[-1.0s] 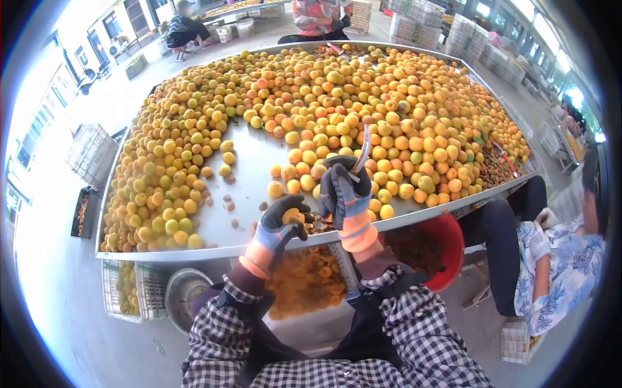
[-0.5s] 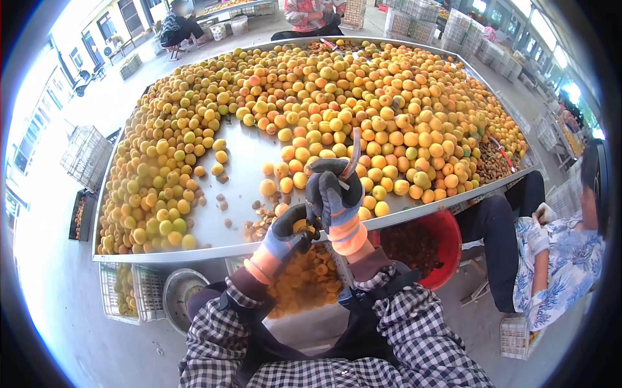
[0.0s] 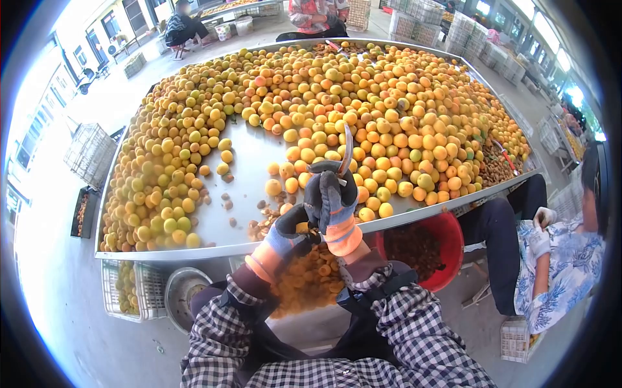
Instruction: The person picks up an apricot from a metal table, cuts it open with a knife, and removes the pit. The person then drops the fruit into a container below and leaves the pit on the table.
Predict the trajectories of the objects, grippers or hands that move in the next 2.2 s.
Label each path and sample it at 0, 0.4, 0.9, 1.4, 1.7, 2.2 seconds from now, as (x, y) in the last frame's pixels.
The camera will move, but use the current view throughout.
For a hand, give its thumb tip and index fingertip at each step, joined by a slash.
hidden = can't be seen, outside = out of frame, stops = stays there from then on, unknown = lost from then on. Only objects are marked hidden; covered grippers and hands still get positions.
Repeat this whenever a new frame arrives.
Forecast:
curved knife: (344, 167) (361, 161) (358, 165) (356, 161) (357, 168) (374, 162)
left hand: (316, 234)/(319, 214) (312, 228)/(312, 212) (319, 231)/(318, 214) (316, 231)/(313, 215) (315, 229)/(313, 213) (300, 206)/(299, 201)
right hand: (327, 171)/(315, 167) (345, 162)/(330, 158) (334, 173)/(322, 164) (341, 162)/(326, 164) (345, 163)/(332, 164) (367, 158)/(350, 153)

